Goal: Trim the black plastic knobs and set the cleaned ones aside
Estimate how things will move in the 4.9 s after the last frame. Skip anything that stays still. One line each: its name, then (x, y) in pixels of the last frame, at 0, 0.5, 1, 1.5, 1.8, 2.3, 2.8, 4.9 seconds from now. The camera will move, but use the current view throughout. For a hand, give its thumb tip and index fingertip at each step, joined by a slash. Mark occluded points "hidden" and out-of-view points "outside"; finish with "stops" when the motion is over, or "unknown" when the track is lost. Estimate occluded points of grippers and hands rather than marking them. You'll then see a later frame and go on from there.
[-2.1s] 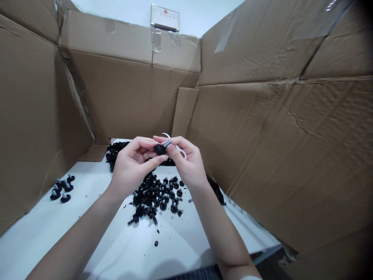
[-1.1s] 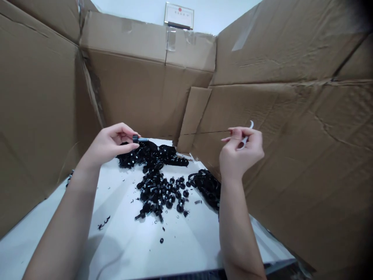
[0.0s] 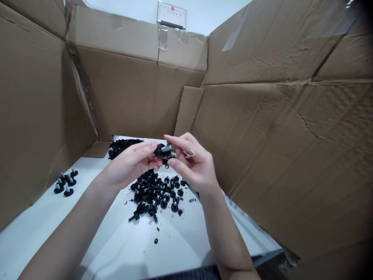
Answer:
white plastic floss pick: (188, 152) (189, 152) (182, 148) (210, 148) (228, 139) (213, 139) (184, 155) (223, 137)
black knob with threaded stud: (162, 150) (164, 147) (165, 143) (140, 128) (137, 125) (150, 140) (165, 147) hidden
left hand: (159, 143)/(165, 154) (160, 142)/(167, 147) (164, 151)/(162, 139) (145, 135)/(141, 126) (132, 123)/(141, 121) (147, 135)/(158, 136) (160, 144)/(168, 142) unknown
right hand: (168, 158)/(164, 138) (167, 147)/(168, 152) (167, 143)/(166, 148) (195, 135)/(191, 140) (214, 128)/(212, 131) (199, 134)/(198, 131) (172, 149)/(164, 150) (212, 134)/(215, 140)

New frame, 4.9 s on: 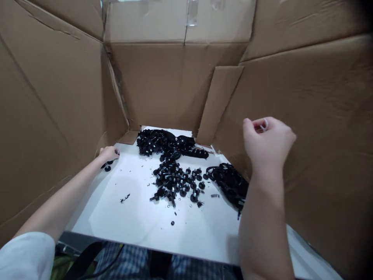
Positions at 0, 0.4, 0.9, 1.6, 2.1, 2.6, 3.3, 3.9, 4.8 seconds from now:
white plastic floss pick: (263, 126) (259, 126) (248, 127) (227, 135) (210, 141) (211, 131) (213, 134) (215, 137) (250, 127)
black knob with threaded stud: hidden hidden (152, 167) (182, 139) (187, 137) (183, 134) (179, 131) (187, 133) (152, 122)
right hand: (248, 121)/(251, 130) (243, 120)/(245, 130) (228, 124)/(230, 133) (191, 140)/(184, 140) (200, 133)/(194, 136) (201, 128)/(198, 133) (236, 129)/(233, 133) (193, 130)/(193, 137) (234, 119)/(232, 127)

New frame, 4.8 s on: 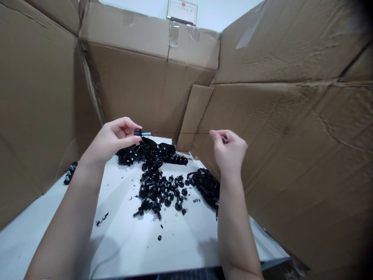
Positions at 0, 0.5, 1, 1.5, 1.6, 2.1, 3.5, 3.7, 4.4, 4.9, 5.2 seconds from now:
white plastic floss pick: (224, 140) (193, 153) (201, 148) (257, 145) (301, 150) (230, 140) (215, 147) (215, 147) (220, 146) stops
black knob with threaded stud: (140, 133) (177, 151) hidden (148, 131) (123, 125) (133, 126) (153, 137) (148, 132) (112, 161) (101, 170) (101, 170)
left hand: (140, 138)/(139, 131) (172, 143)/(177, 151) (164, 146)/(160, 136) (140, 139)/(136, 131) (125, 133)/(121, 125) (136, 132)/(139, 123) (149, 141)/(156, 127) (147, 135)/(153, 122) unknown
right hand: (212, 133)/(210, 138) (171, 161)/(171, 137) (185, 138)/(183, 143) (253, 129)/(246, 131) (279, 132)/(278, 137) (227, 135)/(221, 132) (201, 140)/(196, 136) (202, 139)/(196, 138) (207, 139)/(201, 140) stops

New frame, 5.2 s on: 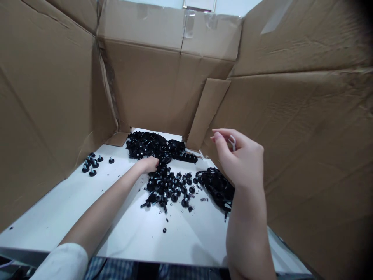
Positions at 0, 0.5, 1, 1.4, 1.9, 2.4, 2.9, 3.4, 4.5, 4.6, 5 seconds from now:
white plastic floss pick: (232, 142) (221, 143) (222, 150) (223, 158) (224, 152) (225, 146) (212, 139) (215, 140) (216, 146) stops
black knob with threaded stud: (158, 165) (162, 147) (180, 143) (180, 143) (184, 143) (179, 139) (181, 139) (182, 140) (185, 140) stops
left hand: (158, 171)/(157, 167) (163, 152)/(164, 147) (177, 136)/(181, 133) (178, 133)/(179, 139) (184, 138)/(179, 138) (182, 143)/(177, 135) (183, 144)/(177, 135) (186, 146)/(178, 137) (187, 144)/(180, 137) (187, 144)/(180, 137) (190, 147)/(182, 139)
right hand: (217, 135)/(212, 134) (204, 140)/(201, 137) (186, 147)/(180, 143) (211, 144)/(196, 129) (249, 140)/(207, 146) (204, 137)/(208, 140) (197, 141)/(195, 139) (198, 141)/(196, 139) (198, 147)/(199, 142) (198, 147)/(198, 143) (198, 145)/(196, 139)

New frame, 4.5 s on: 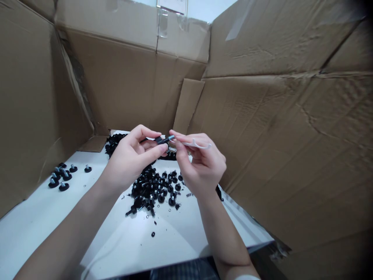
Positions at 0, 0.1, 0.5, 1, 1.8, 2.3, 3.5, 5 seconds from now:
white plastic floss pick: (194, 145) (194, 144) (191, 144) (201, 137) (198, 138) (237, 133) (185, 145) (186, 145)
black knob with threaded stud: (164, 141) (164, 140) (165, 142) (163, 144) (159, 144) (142, 137) (158, 155) (166, 142)
left hand: (166, 145)/(159, 138) (166, 145)/(159, 138) (169, 147)/(162, 140) (166, 151)/(164, 140) (158, 149)/(160, 143) (142, 145)/(138, 136) (159, 159)/(154, 151) (167, 147)/(163, 141)
right hand: (177, 147)/(177, 142) (177, 147)/(176, 143) (177, 145)/(174, 140) (191, 141)/(187, 128) (181, 133)/(187, 133) (225, 121)/(231, 125) (178, 142)/(176, 147) (165, 144)/(163, 134)

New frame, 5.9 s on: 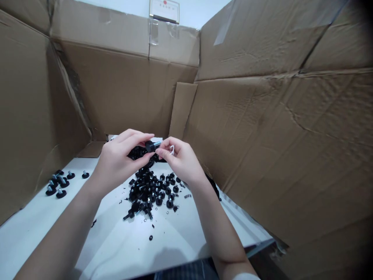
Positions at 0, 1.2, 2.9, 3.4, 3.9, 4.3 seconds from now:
white plastic floss pick: (173, 149) (212, 135) (197, 138) (197, 139) (204, 149) (195, 153)
black knob with threaded stud: (152, 146) (116, 127) hidden (72, 170) stops
black knob with threaded stud: hidden hidden hidden (130, 168) (156, 147) (157, 148)
left hand: (149, 149)/(154, 139) (114, 130)/(118, 117) (109, 158)/(108, 154) (129, 174)/(132, 170) (160, 155)/(154, 140) (163, 159)/(153, 147)
right hand: (155, 150)/(156, 153) (201, 131)/(203, 131) (191, 135)/(188, 139) (190, 136)/(187, 139) (189, 136)/(174, 136) (164, 146)/(162, 140)

